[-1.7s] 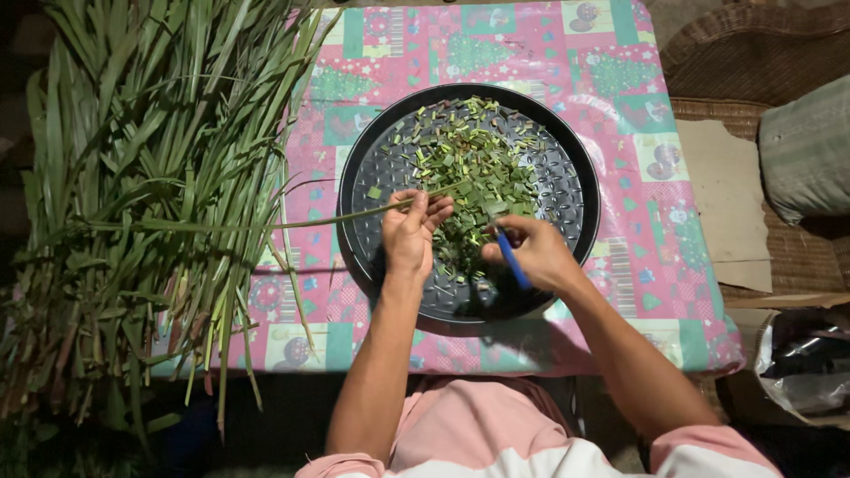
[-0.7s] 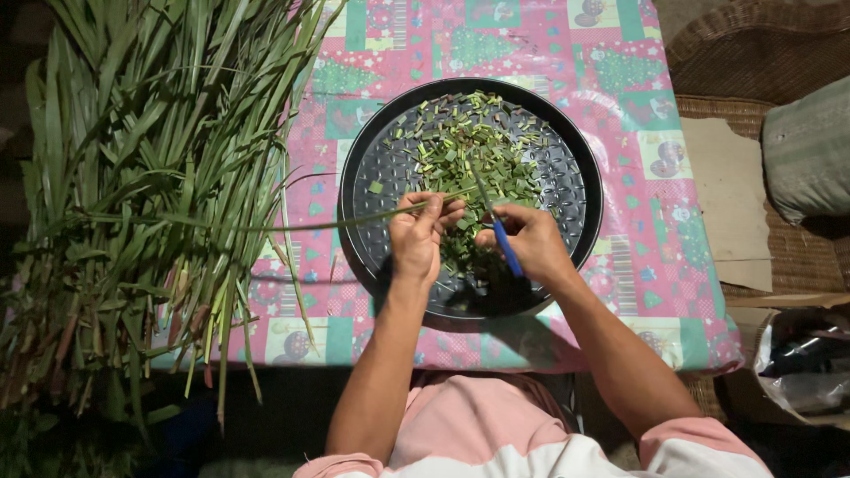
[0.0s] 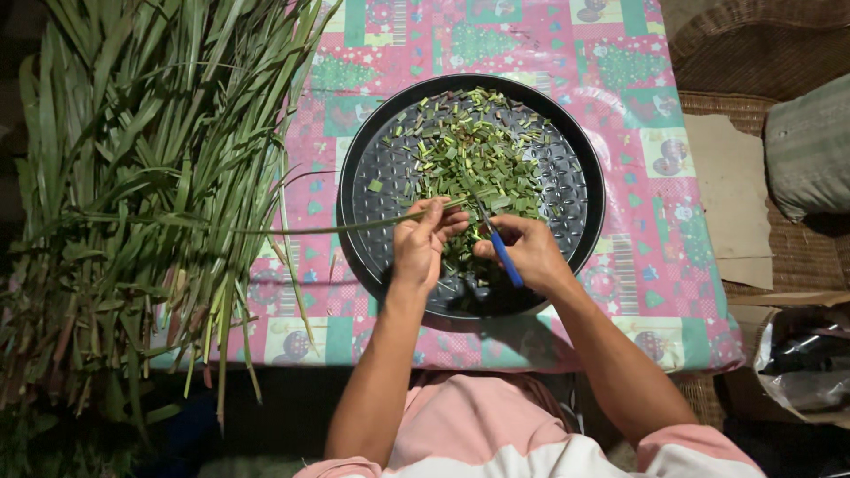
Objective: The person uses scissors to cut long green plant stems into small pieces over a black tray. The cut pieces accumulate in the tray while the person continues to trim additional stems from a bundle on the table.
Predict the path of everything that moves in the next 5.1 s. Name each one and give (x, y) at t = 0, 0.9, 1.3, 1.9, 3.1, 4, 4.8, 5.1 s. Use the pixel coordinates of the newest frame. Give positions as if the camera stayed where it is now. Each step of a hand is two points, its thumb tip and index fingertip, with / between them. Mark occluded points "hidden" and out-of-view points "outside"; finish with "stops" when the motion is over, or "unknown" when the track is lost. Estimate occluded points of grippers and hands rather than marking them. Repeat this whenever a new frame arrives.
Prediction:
blue-handled scissors: (495, 240) (488, 248) (485, 263) (488, 255) (490, 268) (491, 253) (490, 266) (488, 259)
long green leaf blade: (332, 230) (327, 239) (327, 236) (339, 237) (348, 227) (354, 233) (353, 235) (362, 244)
left hand: (434, 204)/(444, 201) (424, 220)/(427, 217) (412, 213)/(415, 210) (425, 215)/(428, 211) (408, 212)/(415, 209) (410, 217)/(412, 214) (414, 215)/(419, 211) (438, 224)/(441, 221)
right hand: (475, 250)/(482, 238) (464, 252)/(468, 238) (466, 270)/(471, 254) (467, 264)/(473, 251) (472, 276)/(475, 266) (471, 257)/(472, 250) (471, 276)/(472, 271) (467, 267)/(470, 257)

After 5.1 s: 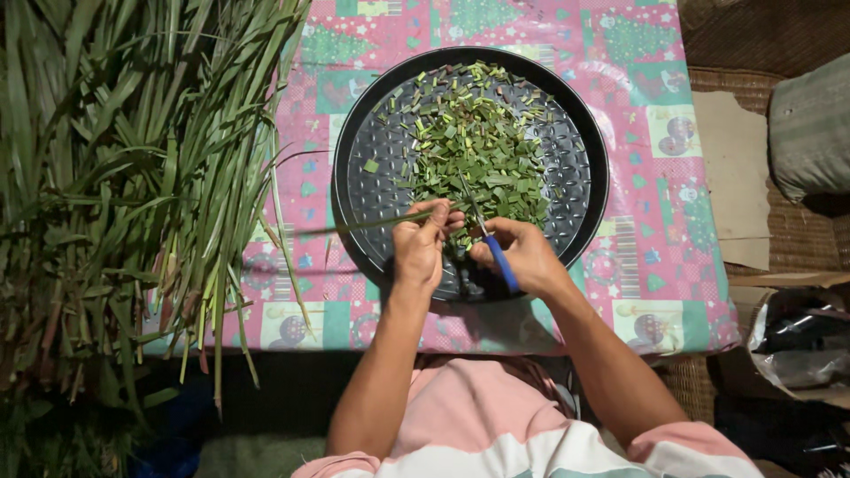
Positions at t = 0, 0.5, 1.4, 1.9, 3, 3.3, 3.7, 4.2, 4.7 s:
long green leaf blade: (361, 226) (357, 223) (360, 229) (361, 225) (367, 219) (365, 213) (359, 212) (363, 212) (371, 200)
left hand: (440, 206)/(443, 202) (426, 201)/(435, 198) (426, 201)/(437, 199) (433, 201)/(440, 200) (417, 194)/(421, 193) (415, 192)/(417, 192) (421, 193)/(424, 193) (411, 189)/(418, 186) (427, 190)/(423, 185)
right hand: (470, 251)/(473, 240) (465, 249)/(468, 238) (468, 248)/(472, 234) (469, 248)/(473, 234) (479, 260)/(483, 249) (483, 265)/(488, 245) (470, 256)/(473, 232) (471, 238)/(472, 226) (463, 253)/(462, 232)

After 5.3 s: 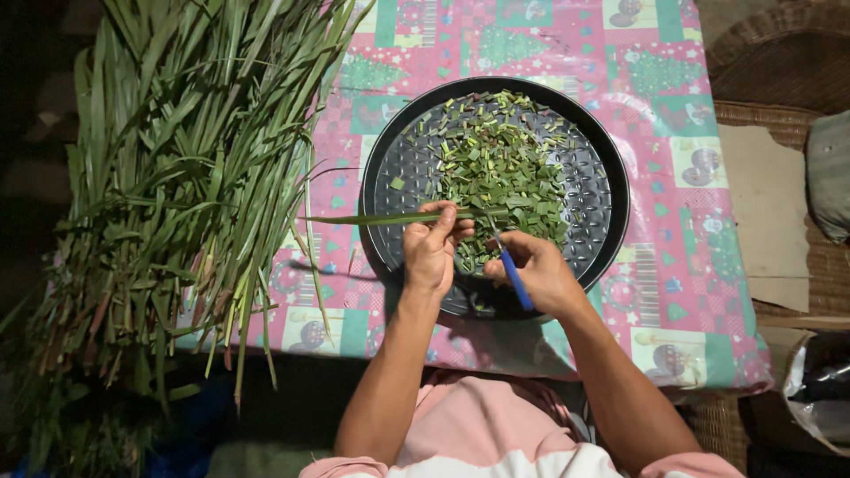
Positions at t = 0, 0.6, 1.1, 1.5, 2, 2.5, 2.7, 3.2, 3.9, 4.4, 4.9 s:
long green leaf blade: (401, 218) (391, 225) (390, 220) (394, 237) (398, 227) (390, 226) (395, 230) (394, 225) stops
left hand: (449, 211)/(450, 205) (444, 212)/(445, 207) (434, 208)/(434, 203) (458, 217)/(457, 214) (452, 216)/(453, 213) (441, 216)/(441, 212) (450, 219)/(451, 217) (443, 215)/(449, 212) (431, 214)/(437, 211) (423, 207)/(428, 206) (433, 210)/(439, 208)
right hand: (485, 269)/(488, 249) (487, 265)/(488, 245) (489, 272)/(489, 261) (486, 263)/(487, 250) (487, 265)/(487, 253) (482, 278)/(479, 265) (485, 266)/(482, 256) (484, 269)/(482, 256) (489, 263)/(487, 254) (490, 281)/(489, 268) (490, 270)/(490, 260)

